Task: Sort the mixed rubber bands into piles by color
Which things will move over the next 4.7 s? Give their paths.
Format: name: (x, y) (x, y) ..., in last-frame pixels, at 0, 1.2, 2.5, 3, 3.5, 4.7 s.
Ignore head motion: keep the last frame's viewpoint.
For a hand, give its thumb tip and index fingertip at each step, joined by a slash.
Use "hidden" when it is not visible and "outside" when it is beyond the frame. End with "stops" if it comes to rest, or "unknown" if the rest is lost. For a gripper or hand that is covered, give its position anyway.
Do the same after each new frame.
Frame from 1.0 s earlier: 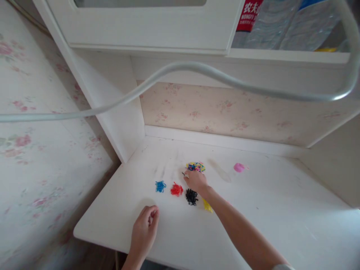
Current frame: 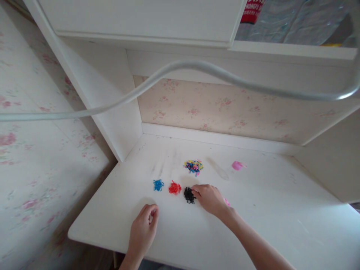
red rubber band: hidden (194, 175) (169, 181) hidden hidden hidden
left hand: (158, 211)/(159, 211) (159, 212)/(160, 212) (158, 213)/(160, 214) (158, 213)/(160, 214) (184, 186)/(185, 188) (188, 169)/(187, 170)
right hand: (195, 191)/(195, 196) (196, 175)/(198, 176) (174, 181)/(175, 187) (173, 191)/(174, 201) (236, 236)/(232, 232) (231, 236)/(227, 230)

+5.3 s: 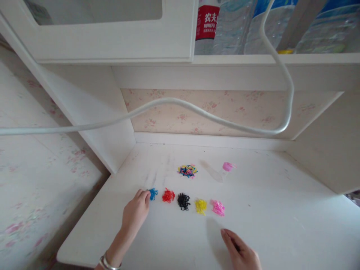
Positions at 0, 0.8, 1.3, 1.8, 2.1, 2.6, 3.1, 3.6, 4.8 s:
pink rubber band: hidden hidden hidden (197, 172) (217, 194) hidden hidden hidden hidden
left hand: (148, 196)/(150, 196) (142, 223)/(144, 219) (143, 223)/(145, 219) (144, 225)/(146, 221) (146, 223)/(147, 219) (157, 219)/(158, 216) (187, 179)/(186, 180) (189, 172)/(187, 173) (210, 213)/(208, 217)
right hand: (222, 234)/(220, 234) (191, 175)/(193, 173) (190, 175)/(193, 173) (200, 173)/(199, 177) (220, 196)/(217, 198) (236, 215)/(231, 215) (237, 222)/(231, 221) stops

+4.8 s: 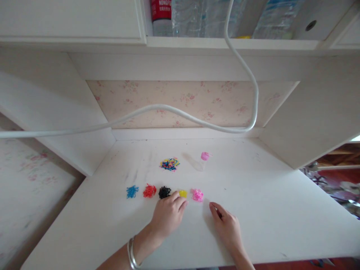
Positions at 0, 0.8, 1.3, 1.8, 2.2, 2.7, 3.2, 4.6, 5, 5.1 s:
blue rubber band: hidden hidden hidden (166, 170) (125, 190) hidden hidden hidden hidden hidden
left hand: (185, 202)/(185, 205) (131, 222)/(128, 233) (130, 221)/(127, 233) (131, 221)/(128, 232) (130, 221)/(127, 234) (134, 216)/(131, 229) (156, 172)/(157, 173) (162, 169)/(162, 167) stops
right hand: (212, 206)/(208, 206) (173, 170)/(173, 170) (173, 170)/(175, 172) (168, 169)/(168, 171) (130, 189)/(133, 195) (169, 208)/(168, 208) (199, 215)/(199, 214) stops

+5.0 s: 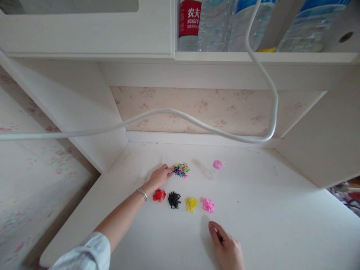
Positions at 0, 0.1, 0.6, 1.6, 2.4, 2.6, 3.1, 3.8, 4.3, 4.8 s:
pink rubber band: hidden hidden hidden hidden hidden (185, 177) (184, 177) (205, 195) hidden hidden
left hand: (172, 174)/(173, 172) (172, 174)/(173, 172) (168, 171)/(168, 172) (132, 200)/(134, 199) (128, 225)/(130, 220) (128, 224)/(130, 220) (129, 226)/(131, 221) (131, 225)/(132, 221) (136, 223)/(138, 220) (174, 185)/(174, 187)
right hand: (211, 226)/(208, 225) (211, 227)/(208, 226) (211, 227)/(208, 226) (210, 227)/(209, 227) (186, 176)/(186, 176) (189, 176)/(187, 177) (187, 178)/(187, 179) (210, 195)/(206, 196) (216, 205)/(211, 204) (227, 224)/(224, 221)

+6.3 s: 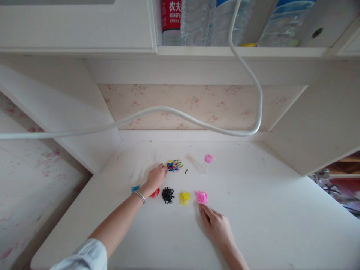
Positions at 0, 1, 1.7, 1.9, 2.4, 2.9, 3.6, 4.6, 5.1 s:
pink rubber band: (167, 171) (203, 197) hidden hidden hidden hidden hidden hidden hidden
pink rubber band: hidden hidden hidden hidden (162, 167) (202, 195) hidden hidden hidden
left hand: (168, 170)/(167, 172) (204, 203)/(201, 205) (128, 222)/(130, 225) (131, 223)/(134, 226) (130, 222)/(134, 224) (136, 224)/(137, 224) (160, 175)/(161, 179) (167, 165)/(166, 163) (165, 164)/(165, 165)
right hand: (203, 210)/(198, 207) (220, 204)/(216, 201) (179, 184)/(177, 185) (166, 174)/(167, 174) (162, 172)/(164, 171) (204, 201)/(201, 197) (214, 206)/(211, 202) (215, 200)/(213, 199) (215, 200)/(213, 199)

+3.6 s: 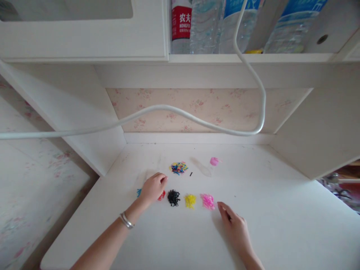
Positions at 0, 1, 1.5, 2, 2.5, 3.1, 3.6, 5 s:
pink rubber band: hidden hidden (171, 167) (170, 166) (191, 185) (207, 196) hidden hidden
left hand: (166, 177)/(167, 181) (172, 168)/(171, 165) (170, 167)/(170, 168) (170, 166)/(170, 167) (189, 183)/(189, 185) (207, 193)/(205, 195) (150, 219)/(152, 217) (145, 222)/(148, 221)
right hand: (221, 209)/(217, 206) (222, 204)/(219, 202) (222, 203)/(219, 202) (221, 203)/(219, 202) (222, 204)/(219, 202) (222, 204)/(219, 203) (214, 197)/(211, 197) (183, 165)/(185, 162)

